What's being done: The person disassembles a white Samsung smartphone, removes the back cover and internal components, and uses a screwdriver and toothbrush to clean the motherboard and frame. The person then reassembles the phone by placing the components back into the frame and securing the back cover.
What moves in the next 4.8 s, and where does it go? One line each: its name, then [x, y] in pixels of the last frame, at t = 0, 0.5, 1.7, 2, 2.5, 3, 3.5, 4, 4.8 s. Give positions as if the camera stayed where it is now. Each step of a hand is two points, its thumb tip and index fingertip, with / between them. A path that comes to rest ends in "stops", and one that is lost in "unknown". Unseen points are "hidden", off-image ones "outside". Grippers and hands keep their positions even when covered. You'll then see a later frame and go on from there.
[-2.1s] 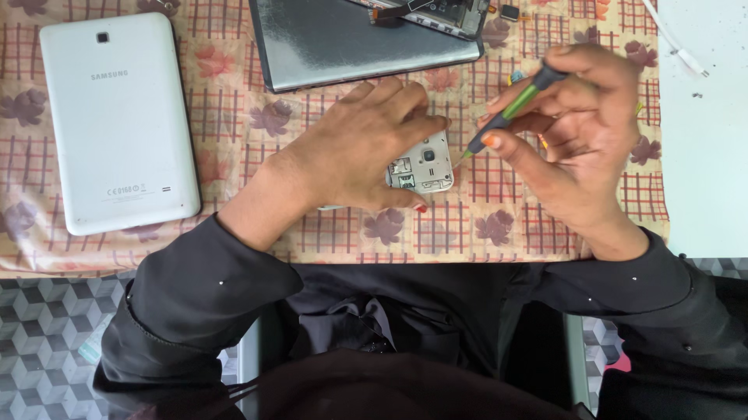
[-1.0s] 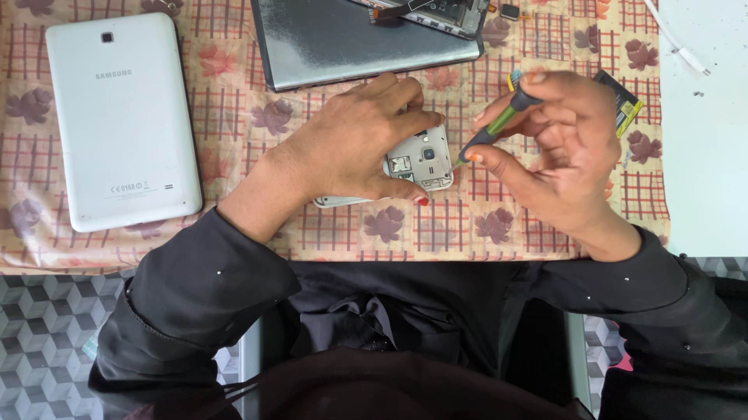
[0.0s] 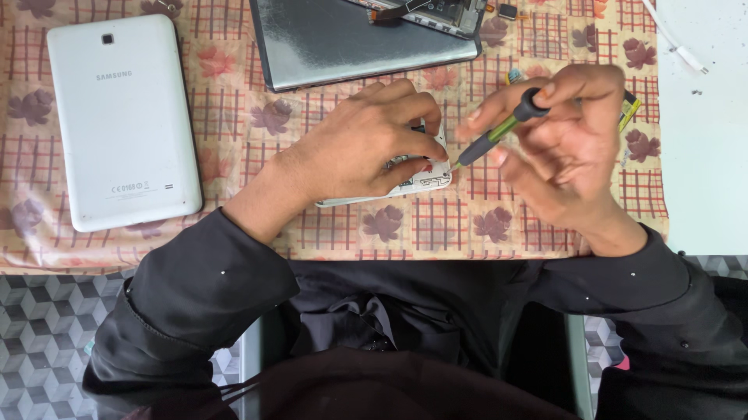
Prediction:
green and black screwdriver: [497, 133] [502, 130] [526, 120] [524, 123] [525, 126] [523, 128] [539, 117] [541, 103] [463, 152]
smartphone body: [395, 167] [398, 168] [334, 144] [334, 145] [335, 146] [327, 144] [332, 144] [345, 146] [380, 170]
white phone midframe: [423, 178] [426, 183] [317, 146] [316, 147] [314, 150] [313, 147] [315, 148] [410, 185] [395, 170]
left hand: [424, 169]/[439, 163] [436, 175]/[445, 169] [447, 185]/[451, 168] [445, 165]/[450, 144] [432, 167]/[450, 152] [438, 171]/[453, 154] [455, 153]/[452, 136] [465, 138]/[469, 120] [407, 158]/[433, 119]
right hand: [490, 156]/[531, 103] [500, 143]/[553, 91] [527, 128]/[597, 76] [526, 130]/[594, 76] [526, 134]/[594, 81] [526, 134]/[592, 81] [543, 118]/[614, 62] [542, 107]/[615, 55] [461, 166]/[506, 111]

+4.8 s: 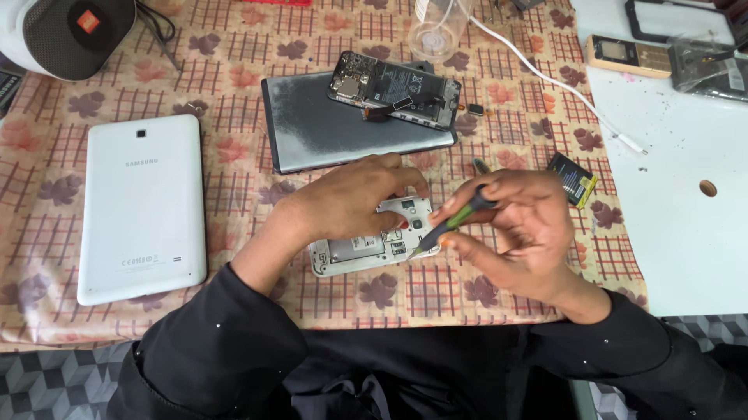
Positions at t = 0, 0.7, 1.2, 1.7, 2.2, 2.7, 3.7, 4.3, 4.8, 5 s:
green and black screwdriver: [450, 223] [412, 215] [411, 216] [411, 209] [397, 224] [404, 230] [403, 230] [402, 221] [406, 217] [403, 225]
left hand: [399, 229]/[421, 194] [374, 232]/[403, 191] [372, 233]/[401, 191] [374, 233]/[403, 190] [374, 224]/[398, 195] [374, 233]/[402, 192] [368, 228]/[397, 194] stops
right hand: [449, 235]/[484, 187] [409, 235]/[439, 184] [396, 235]/[434, 187] [398, 221]/[437, 172] [397, 245]/[410, 204] [408, 256]/[428, 209] [398, 256]/[418, 203] [396, 247]/[416, 193] [400, 240]/[425, 189] [401, 263]/[424, 206]

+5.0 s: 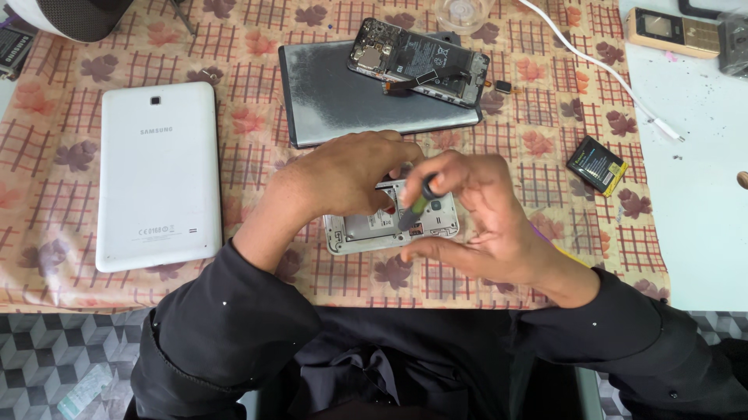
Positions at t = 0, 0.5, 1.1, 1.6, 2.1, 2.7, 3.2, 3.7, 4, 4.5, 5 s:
green and black screwdriver: [418, 205] [425, 195] [427, 194] [521, 138] [509, 137] [581, 108] [539, 119] [469, 202] [473, 213] [476, 205] [448, 216]
smartphone body: [385, 219] [385, 219] [385, 220] [387, 222] [386, 223] [394, 235] [386, 214] [367, 213] [356, 227] [361, 232] [388, 228]
white phone midframe: [395, 218] [395, 219] [398, 220] [401, 224] [401, 224] [407, 235] [399, 212] [379, 210] [367, 220] [370, 223] [391, 214]
left hand: [382, 208]/[415, 170] [383, 207]/[416, 169] [383, 210]/[398, 183] [430, 216]/[435, 210] [448, 213]/[447, 202] [468, 214]/[497, 194] [356, 239]/[386, 183] [331, 266]/[324, 236] [303, 287]/[312, 258] [319, 302]/[329, 273] [382, 291]/[378, 268]
right hand: [414, 244]/[443, 187] [420, 220]/[449, 167] [425, 218]/[455, 165] [503, 159]/[594, 91] [493, 161]/[561, 95] [552, 133]/[668, 59] [514, 138]/[613, 67] [458, 228]/[459, 218] [467, 230]/[469, 218] [475, 222]/[475, 209] [425, 237]/[429, 220]

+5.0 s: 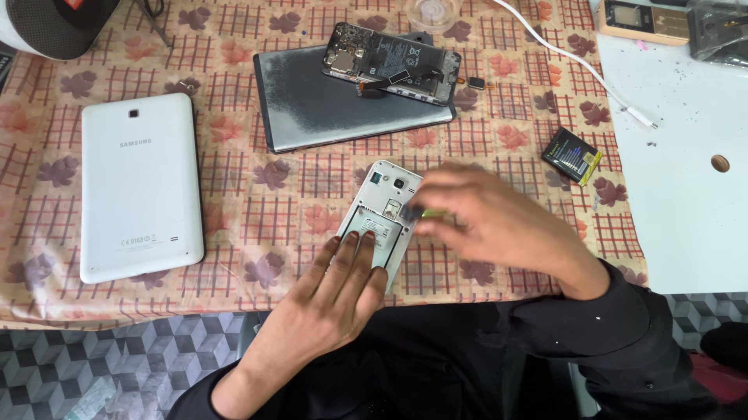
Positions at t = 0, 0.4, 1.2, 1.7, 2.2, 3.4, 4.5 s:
green and black screwdriver: [435, 213] [403, 251] [415, 255] [419, 254] [453, 264] [543, 150] [443, 224]
smartphone body: [376, 228] [369, 226] [373, 230] [378, 232] [384, 262] [392, 242] [397, 246]
white phone midframe: [379, 213] [373, 212] [377, 212] [381, 211] [385, 242] [473, 114] [486, 77]
left hand: [373, 291]/[368, 268] [367, 284]/[367, 269] [362, 285]/[365, 268] [335, 280]/[354, 256] [350, 318]/[374, 290] [376, 309]/[378, 275] [403, 317]/[401, 291]
right hand: [413, 235]/[416, 218] [402, 269]/[382, 247] [421, 262]/[394, 251] [418, 256]/[393, 249] [445, 270]/[400, 277] [485, 151]/[484, 131] [422, 239]/[401, 217]

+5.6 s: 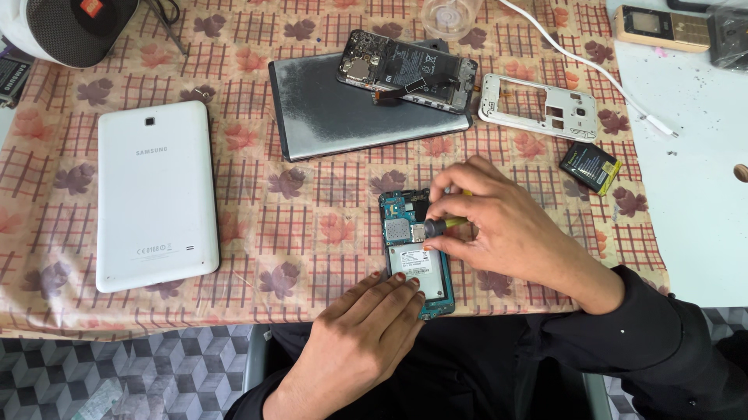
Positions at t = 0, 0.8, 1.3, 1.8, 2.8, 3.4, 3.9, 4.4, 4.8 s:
green and black screwdriver: [456, 222] [552, 136] [547, 125] [546, 128] [612, 197] [544, 227] [560, 218] stops
blue phone motherboard: [404, 220] [496, 113] [504, 112] [503, 116] [522, 216] [394, 321] [402, 297] [483, 266] [414, 220]
L-shaped teal circuit board: [445, 303] [445, 303] [445, 303] [439, 302] [298, 224] [305, 227] stops
left hand: [416, 323]/[415, 301] [391, 318]/[407, 295] [420, 317]/[418, 288] [403, 312]/[409, 291] [315, 265]/[300, 237] [403, 342]/[394, 293] [412, 317]/[399, 269] [418, 323]/[419, 278] [412, 329]/[420, 295]
right hand: [431, 250]/[435, 219] [523, 132]/[523, 117] [524, 125]/[537, 103] [517, 135]/[531, 110] [564, 194]/[547, 189] [536, 258]/[544, 200] [481, 294]/[492, 235] [514, 279]/[524, 254] [451, 231]/[435, 209]

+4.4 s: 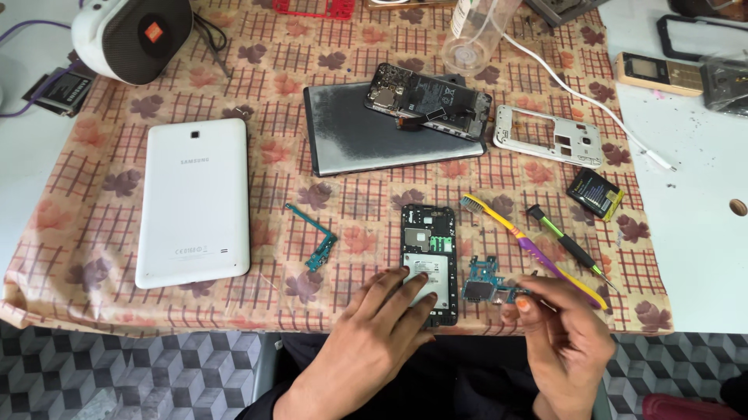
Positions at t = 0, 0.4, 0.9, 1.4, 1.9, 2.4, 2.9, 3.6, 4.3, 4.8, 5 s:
smartphone body: [429, 264] [428, 273] [426, 272] [422, 269] [414, 262] [415, 252] stops
blue phone motherboard: [491, 286] [426, 238] [420, 238] [417, 235] [412, 229] [406, 220] stops
L-shaped teal circuit board: [327, 238] [327, 238] [327, 238] [327, 238] [327, 238] [321, 232] [455, 335] [446, 300] [440, 295] stops
left hand: [426, 339]/[429, 295] [419, 346]/[429, 312] [418, 343]/[430, 311] [423, 336]/[428, 306] [418, 324]/[419, 298] [313, 261]/[307, 234] [431, 360]/[429, 341] [414, 297]/[385, 233] [401, 290]/[393, 241] stops
right hand: [520, 301]/[531, 276] [461, 251]/[446, 229] [442, 255]/[437, 234] [433, 261]/[431, 240] [426, 267]/[426, 242] [450, 276]/[430, 239] [452, 358]/[446, 347] [448, 308]/[450, 288] [437, 308]/[434, 286] [449, 310]/[439, 291] [448, 310]/[438, 289]

